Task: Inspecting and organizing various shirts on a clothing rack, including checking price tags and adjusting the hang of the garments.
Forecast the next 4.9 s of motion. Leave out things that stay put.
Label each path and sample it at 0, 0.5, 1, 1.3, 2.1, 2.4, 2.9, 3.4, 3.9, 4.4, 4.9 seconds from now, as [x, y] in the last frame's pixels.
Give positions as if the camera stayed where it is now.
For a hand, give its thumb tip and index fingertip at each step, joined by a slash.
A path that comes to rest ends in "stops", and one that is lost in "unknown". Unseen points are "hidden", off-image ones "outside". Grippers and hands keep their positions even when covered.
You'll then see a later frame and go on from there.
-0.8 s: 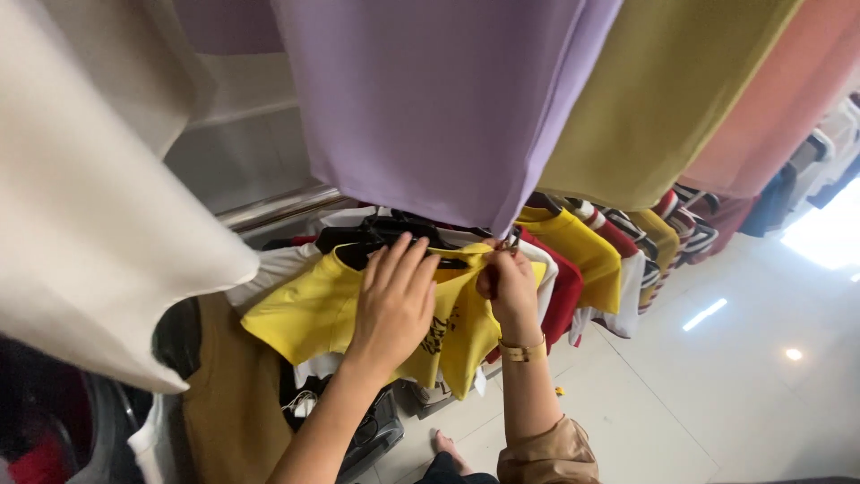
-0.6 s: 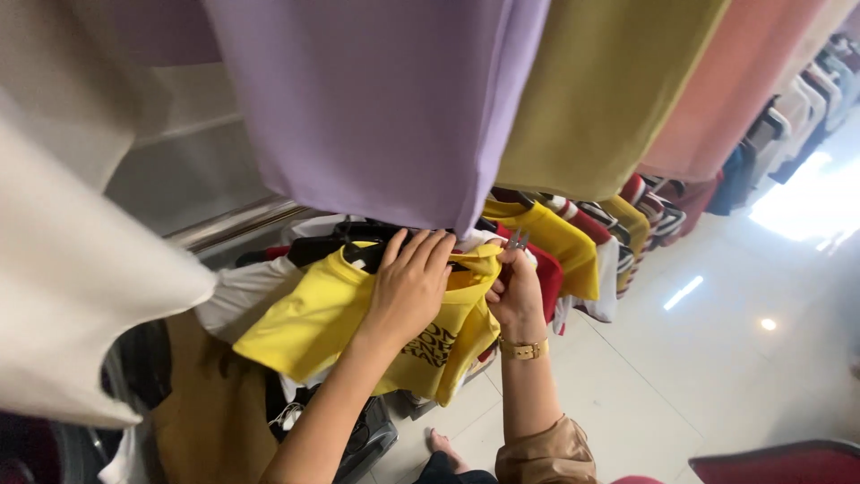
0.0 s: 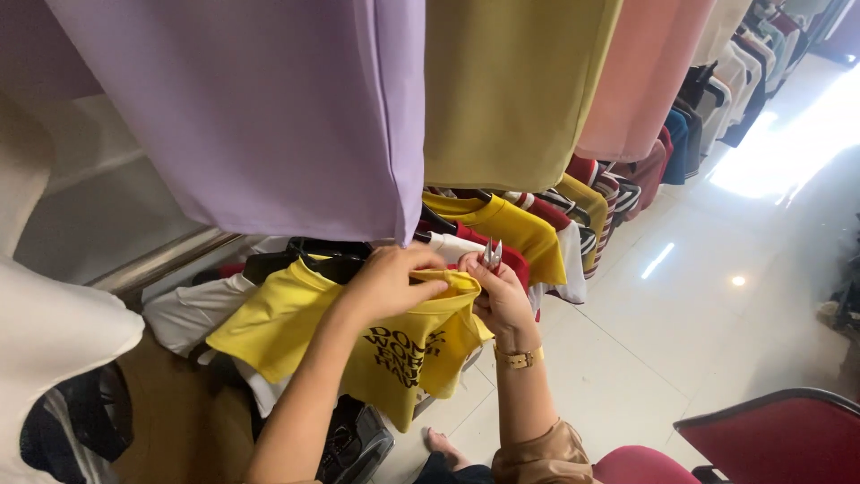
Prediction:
yellow T-shirt with black lettering: [376, 333] [367, 325] [356, 329] [353, 330] [359, 340] stops
small metal thread snips: [492, 257] [480, 268] [468, 274] [470, 275] [430, 314] [430, 314] [425, 314] [423, 316] [427, 320] [431, 323] [423, 322]
left hand: [442, 281]/[450, 269] [423, 271]/[425, 284] [415, 269]/[419, 285] [417, 283]/[423, 279] [420, 294]/[431, 287] stops
right hand: [465, 259]/[458, 267] [457, 276]/[453, 274] [447, 284]/[443, 281] [448, 282]/[443, 278] [426, 322]/[432, 307] [424, 322]/[432, 308] [424, 319]/[430, 310] [426, 319]/[430, 314] [407, 411]/[421, 401] [424, 333]/[439, 318] [425, 326]/[431, 320]

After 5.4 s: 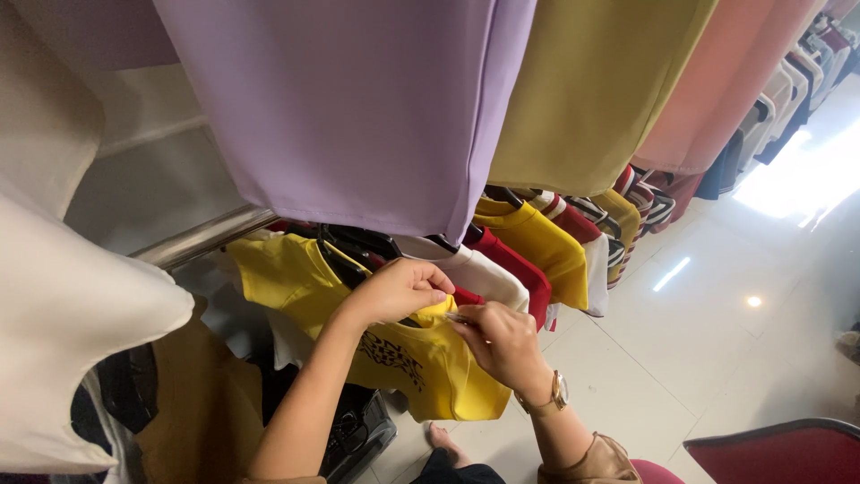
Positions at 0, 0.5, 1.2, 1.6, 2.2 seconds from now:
yellow T-shirt with black lettering: [379, 336] [379, 336] [386, 324] [392, 324] [393, 323]
small metal thread snips: [458, 319] [482, 326] [542, 358] [545, 360] [545, 352]
left hand: [442, 296]/[451, 293] [438, 318]/[454, 298] [477, 340]/[440, 347] [443, 309]/[429, 333] [418, 272]/[417, 289]
right hand: [454, 323]/[461, 315] [457, 332]/[446, 314] [505, 353]/[509, 348] [515, 356]/[515, 346] [519, 350]/[527, 368]

